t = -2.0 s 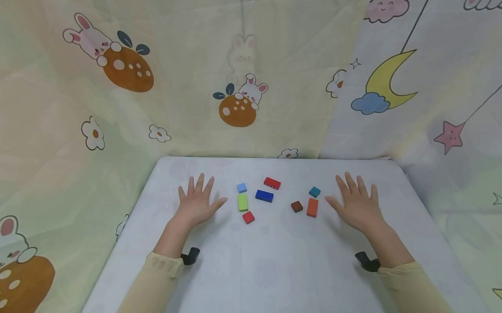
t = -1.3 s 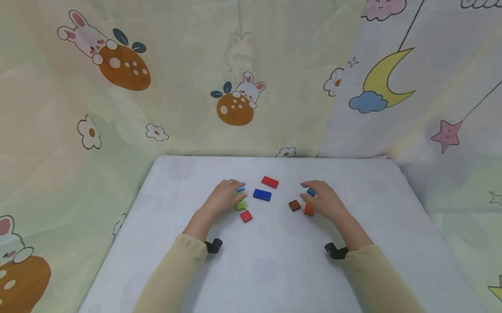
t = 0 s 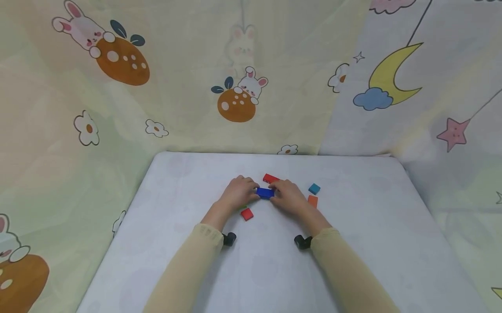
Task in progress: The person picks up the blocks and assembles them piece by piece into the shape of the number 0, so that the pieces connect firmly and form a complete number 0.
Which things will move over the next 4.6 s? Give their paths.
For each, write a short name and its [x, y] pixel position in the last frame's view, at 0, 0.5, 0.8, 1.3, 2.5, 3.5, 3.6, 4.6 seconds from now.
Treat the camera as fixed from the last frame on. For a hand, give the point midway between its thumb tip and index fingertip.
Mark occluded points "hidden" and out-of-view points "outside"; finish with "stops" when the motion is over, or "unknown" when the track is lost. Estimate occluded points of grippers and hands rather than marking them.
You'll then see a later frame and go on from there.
dark blue rectangular block: [265, 193] [269, 214] [271, 221] stops
brown square block: [296, 204] [296, 204] [296, 204] [296, 204] [294, 203] [286, 210] [285, 209] [284, 214]
left hand: [260, 194] [264, 216] [265, 223] stops
right hand: [271, 195] [276, 217] [277, 223] [277, 224] [300, 204] [288, 212] [287, 213] [287, 217]

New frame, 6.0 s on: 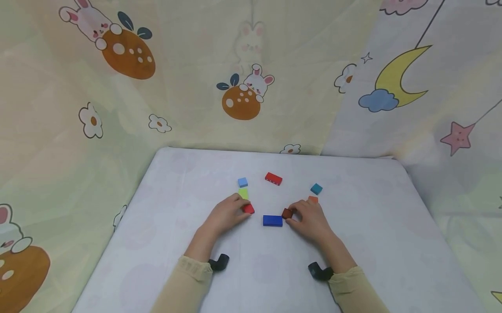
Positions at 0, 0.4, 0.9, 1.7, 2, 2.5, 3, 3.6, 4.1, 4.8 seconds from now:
right hand: [289, 217] [289, 217] [289, 216] [289, 217] [289, 216] [289, 216] [289, 216] [316, 205] stops

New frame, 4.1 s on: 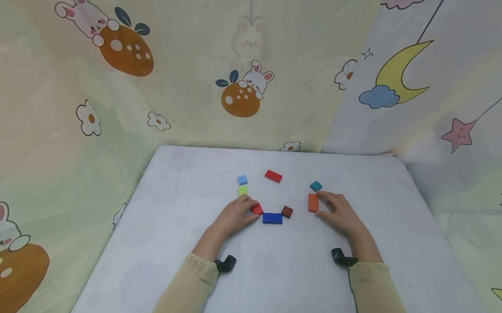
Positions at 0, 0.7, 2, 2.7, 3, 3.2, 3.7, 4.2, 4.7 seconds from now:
orange rectangular block: [313, 203] [313, 202] [287, 196] stops
left hand: [260, 212] [260, 212] [260, 212] [260, 212] [261, 212] [260, 212] [260, 212] [260, 208] [243, 192]
right hand: [319, 203] [317, 203] [290, 198] [291, 198] [291, 198] [292, 198] [291, 203] stops

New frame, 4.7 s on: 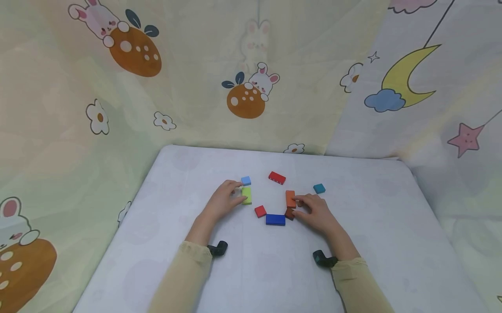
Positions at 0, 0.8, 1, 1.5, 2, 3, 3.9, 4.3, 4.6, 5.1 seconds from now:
lime green rectangular block: [247, 195] [247, 194] [250, 194] [257, 194] stops
left hand: [247, 193] [247, 195] [250, 195] [257, 196] [259, 197] [258, 195] [260, 201] stops
right hand: [294, 206] [294, 206] [295, 206] [295, 206] [295, 206] [295, 206] [295, 206] [296, 204] [309, 193] [325, 186]

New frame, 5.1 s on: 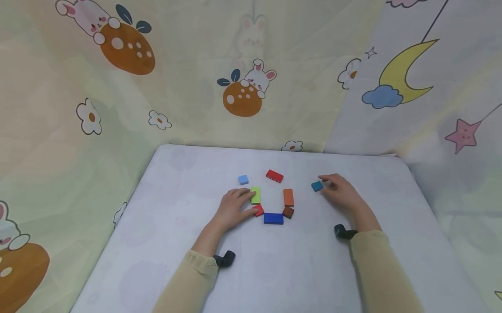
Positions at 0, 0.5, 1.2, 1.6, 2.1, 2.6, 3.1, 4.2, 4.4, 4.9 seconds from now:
teal square block: [317, 186] [317, 185] [296, 181] [287, 182] stops
right hand: [323, 184] [322, 184] [300, 180] [291, 182] [288, 182] [288, 183] [292, 180] [291, 198] stops

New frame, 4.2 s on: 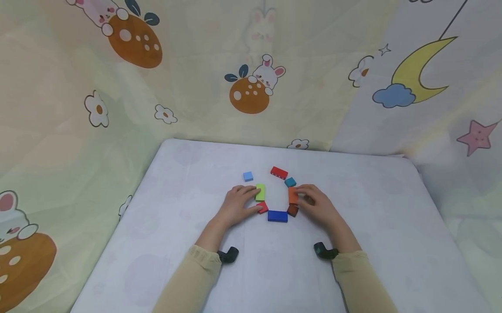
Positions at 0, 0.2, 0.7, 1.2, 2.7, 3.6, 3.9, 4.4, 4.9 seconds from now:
light blue square block: [248, 176] [248, 176] [248, 176] [247, 176] [263, 177] stops

